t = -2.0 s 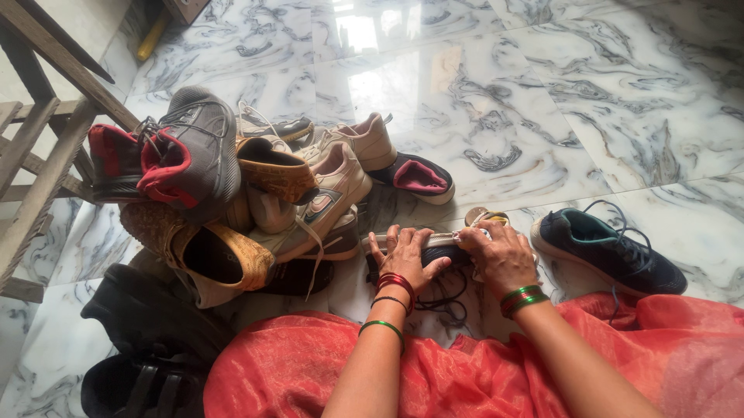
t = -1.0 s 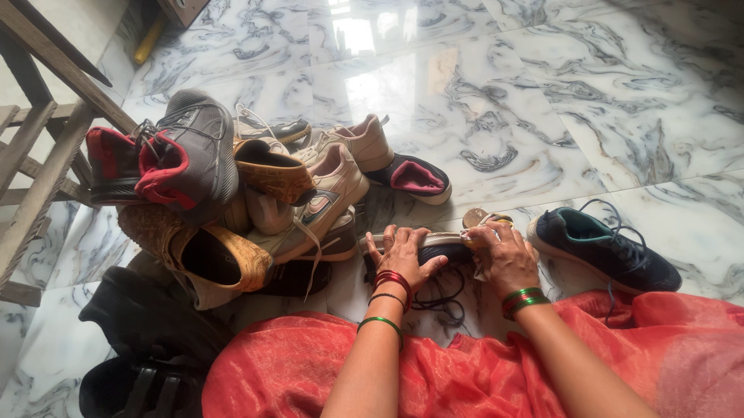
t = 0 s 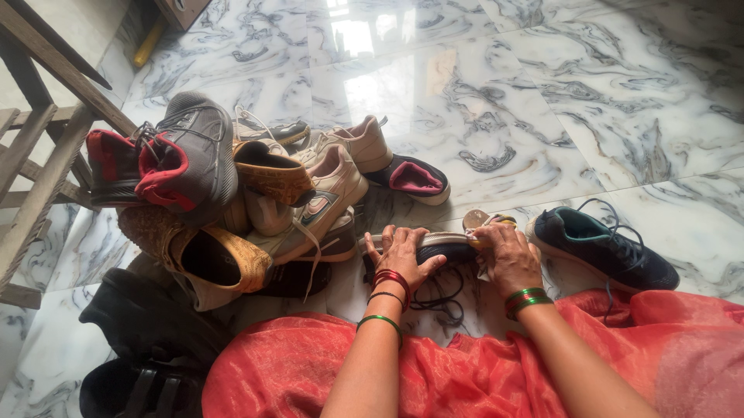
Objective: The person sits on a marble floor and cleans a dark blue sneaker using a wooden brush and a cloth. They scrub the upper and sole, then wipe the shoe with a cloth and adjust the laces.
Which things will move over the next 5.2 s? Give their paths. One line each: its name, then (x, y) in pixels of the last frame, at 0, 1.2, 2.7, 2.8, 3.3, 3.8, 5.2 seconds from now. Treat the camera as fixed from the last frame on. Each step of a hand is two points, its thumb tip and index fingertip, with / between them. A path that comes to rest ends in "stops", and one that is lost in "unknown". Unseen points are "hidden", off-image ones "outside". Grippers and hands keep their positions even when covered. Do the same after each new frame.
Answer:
dark blue sneaker with white sole: (432, 251) (434, 251) (432, 248) (432, 248) (431, 248) (433, 248) (443, 237)
yellow and white cloth: (496, 224) (502, 227) (493, 230) (501, 223) (502, 233) (502, 239) (495, 222)
right hand: (480, 252)/(478, 235) (493, 252)/(487, 236) (501, 244)/(493, 221) (487, 247)/(477, 226) (486, 254)/(480, 238) (495, 261)/(489, 242) (491, 221)/(490, 202)

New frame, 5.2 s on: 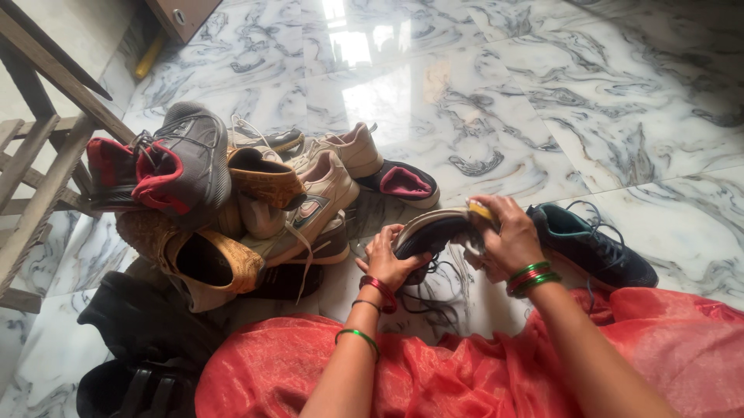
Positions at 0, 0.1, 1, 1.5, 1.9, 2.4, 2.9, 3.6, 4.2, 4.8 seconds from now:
dark blue sneaker with white sole: (430, 236) (429, 233) (408, 248) (402, 252) (397, 251) (391, 255) (384, 258) (376, 262) (373, 261) (368, 261)
yellow and white cloth: (478, 221) (475, 213) (432, 230) (425, 211) (425, 211) (413, 198) (409, 204) (402, 210) (401, 217) (398, 227)
left hand: (430, 257)/(403, 228) (429, 259)/(399, 230) (403, 204)/(405, 199) (397, 206)/(400, 203) (388, 208)/(394, 206) (375, 204)/(381, 195) (365, 211)/(374, 200) (351, 217)/(363, 206) (343, 215)/(356, 204) (333, 218)/(342, 207)
right hand: (474, 219)/(473, 201) (471, 211)/(469, 189) (424, 208)/(415, 193) (418, 216)/(415, 200) (422, 208)/(419, 197) (401, 220)/(400, 209) (401, 228)/(400, 217) (389, 236)/(385, 223) (393, 236)/(393, 226) (395, 240)/(394, 231)

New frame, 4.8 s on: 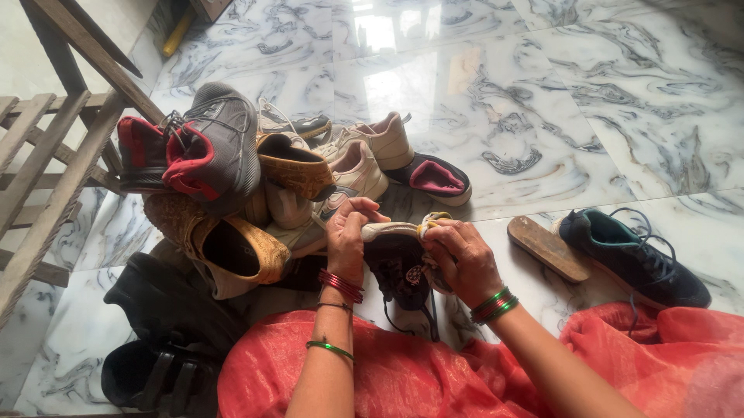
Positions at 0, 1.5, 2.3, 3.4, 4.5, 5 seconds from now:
dark blue sneaker with white sole: (398, 264) (385, 267) (376, 269) (390, 274) (419, 268) (422, 268)
yellow and white cloth: (434, 230) (428, 240) (434, 250) (462, 259) (479, 227) (485, 229)
left hand: (363, 216)/(373, 205) (343, 222)/(354, 211) (327, 230)/(335, 218) (369, 230)/(341, 236) (377, 243)/(380, 251) (375, 243)/(378, 251)
right hand: (430, 244)/(430, 234) (420, 257)/(422, 247) (418, 272)/(419, 264) (459, 274)/(450, 257) (454, 258)/(446, 250) (466, 254)/(458, 251)

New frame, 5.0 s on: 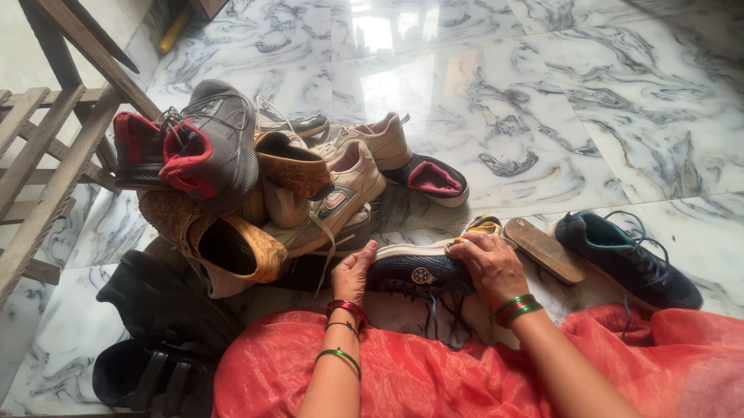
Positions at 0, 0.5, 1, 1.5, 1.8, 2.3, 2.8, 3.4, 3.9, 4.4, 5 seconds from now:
yellow and white cloth: (481, 231) (488, 234) (494, 235) (481, 228) (482, 229) (495, 235) (494, 235) (494, 237) (497, 241) stops
right hand: (462, 256)/(455, 253) (468, 254)/(463, 250) (474, 254)/(471, 248) (469, 252)/(455, 243) (468, 254)/(453, 245) (483, 253)/(475, 239) (477, 250)/(475, 241) (480, 252)/(479, 244) (478, 255)/(479, 247) stops

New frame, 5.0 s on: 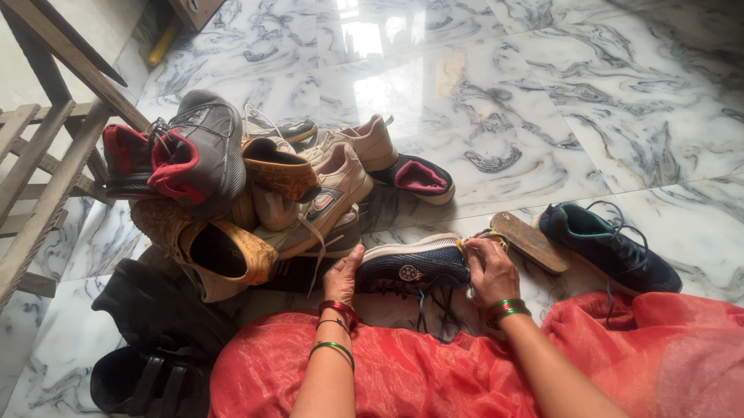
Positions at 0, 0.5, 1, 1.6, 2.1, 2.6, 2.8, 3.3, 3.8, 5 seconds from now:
dark blue sneaker with white sole: (410, 265) (411, 266) (410, 265) (410, 264) (412, 266) (413, 262) (415, 265) (412, 250) (442, 257) (444, 261)
yellow and white cloth: (486, 240) (489, 243) (498, 246) (486, 243) (485, 241) (496, 248) (496, 248) (493, 255) (488, 263) (501, 284)
left hand: (360, 248)/(364, 256) (360, 249)/(364, 257) (359, 249)/(362, 256) (358, 248)/(362, 257) (361, 249)/(365, 257) (356, 245)/(364, 259) (352, 245)/(365, 265) (353, 258)/(379, 267) (411, 282)/(405, 309) (420, 246)/(419, 236)
right hand: (469, 254)/(470, 246) (468, 259)/(467, 251) (478, 257)/(476, 252) (467, 261)/(469, 255) (471, 260)/(468, 250) (482, 261)/(484, 250) (485, 262)/(486, 255) (488, 261)/(494, 257) (477, 255)/(481, 243) (482, 252)/(468, 232)

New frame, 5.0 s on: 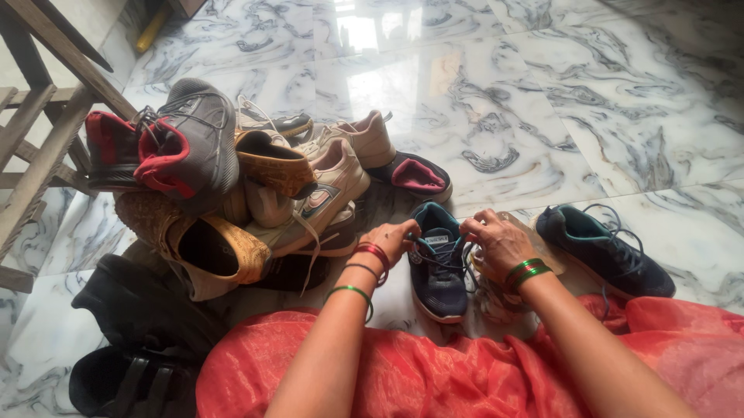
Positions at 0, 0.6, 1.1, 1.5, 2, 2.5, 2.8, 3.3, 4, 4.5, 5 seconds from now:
left hand: (415, 246)/(414, 236) (443, 276)/(422, 231) (437, 265)/(424, 229) (437, 256)/(434, 249) (430, 251)/(425, 246) (423, 240)/(426, 236) (417, 233)/(420, 228) (408, 231)/(411, 226) (402, 230)/(405, 230) (399, 231)/(401, 233) (389, 236)/(392, 239)
right hand: (478, 253)/(464, 233) (449, 248)/(439, 229) (463, 240)/(461, 222) (458, 246)/(461, 239) (465, 226)/(462, 228) (449, 248)/(437, 231) (450, 242)/(438, 232) (449, 242)/(438, 231) (457, 235)/(453, 226) (464, 237)/(453, 224) (468, 235)/(462, 228)

